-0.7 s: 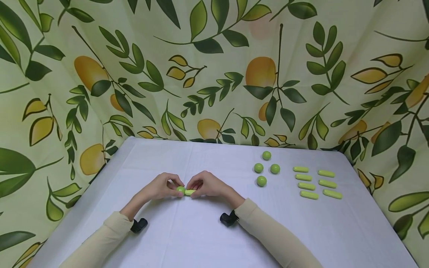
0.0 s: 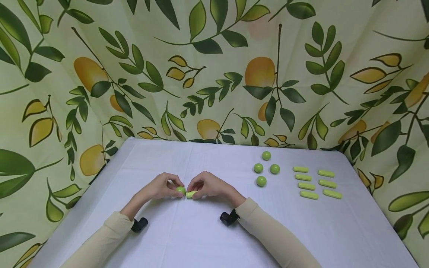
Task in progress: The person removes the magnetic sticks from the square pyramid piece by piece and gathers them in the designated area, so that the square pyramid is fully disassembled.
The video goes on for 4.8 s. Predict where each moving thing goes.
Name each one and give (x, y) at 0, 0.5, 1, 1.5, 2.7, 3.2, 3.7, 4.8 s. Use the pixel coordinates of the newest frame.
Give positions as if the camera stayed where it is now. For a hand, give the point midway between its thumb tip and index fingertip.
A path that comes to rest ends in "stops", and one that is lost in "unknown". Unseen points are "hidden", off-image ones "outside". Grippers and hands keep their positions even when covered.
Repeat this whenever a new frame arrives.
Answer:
lime green magnetic stick: (192, 194) (206, 190) (227, 185) (249, 183) (331, 197) (338, 204) stops
right hand: (192, 196) (205, 192) (226, 188) (248, 186) (333, 200) (342, 207) stops

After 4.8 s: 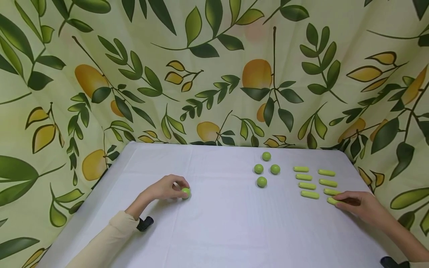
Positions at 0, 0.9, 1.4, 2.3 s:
green magnetic ball: (186, 193) (235, 181) (246, 180) (250, 176)
left hand: (189, 195) (238, 183) (249, 181) (254, 177)

